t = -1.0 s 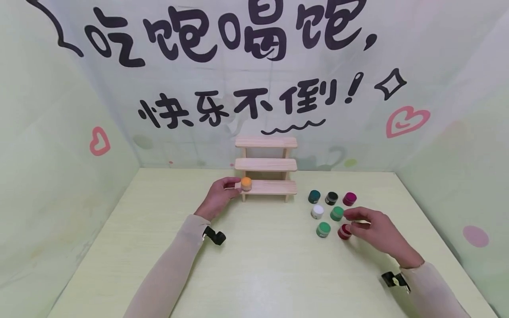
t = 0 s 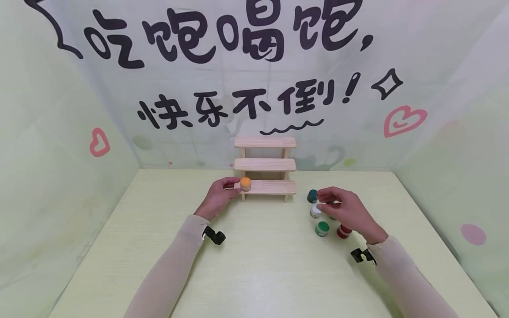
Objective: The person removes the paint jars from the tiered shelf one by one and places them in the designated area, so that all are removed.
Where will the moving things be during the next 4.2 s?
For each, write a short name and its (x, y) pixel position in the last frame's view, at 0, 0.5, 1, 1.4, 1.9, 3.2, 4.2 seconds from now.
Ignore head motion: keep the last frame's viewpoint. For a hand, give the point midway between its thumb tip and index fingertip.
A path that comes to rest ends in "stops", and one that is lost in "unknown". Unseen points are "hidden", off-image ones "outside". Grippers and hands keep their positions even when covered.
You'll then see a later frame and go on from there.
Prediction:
orange-lidded paint jar: (246, 184) (246, 184) (246, 184) (246, 184) (246, 184) (249, 184) (265, 188)
right hand: (319, 201) (304, 195) (288, 189) (271, 188) (257, 183) (246, 183) (262, 187)

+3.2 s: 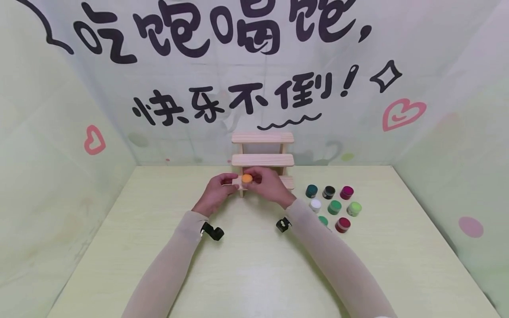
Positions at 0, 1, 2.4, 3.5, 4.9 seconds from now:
orange-lidded paint jar: (247, 180) (263, 184) (304, 196) (336, 207) (363, 226)
right hand: (244, 180) (260, 183) (302, 195) (335, 207) (363, 226)

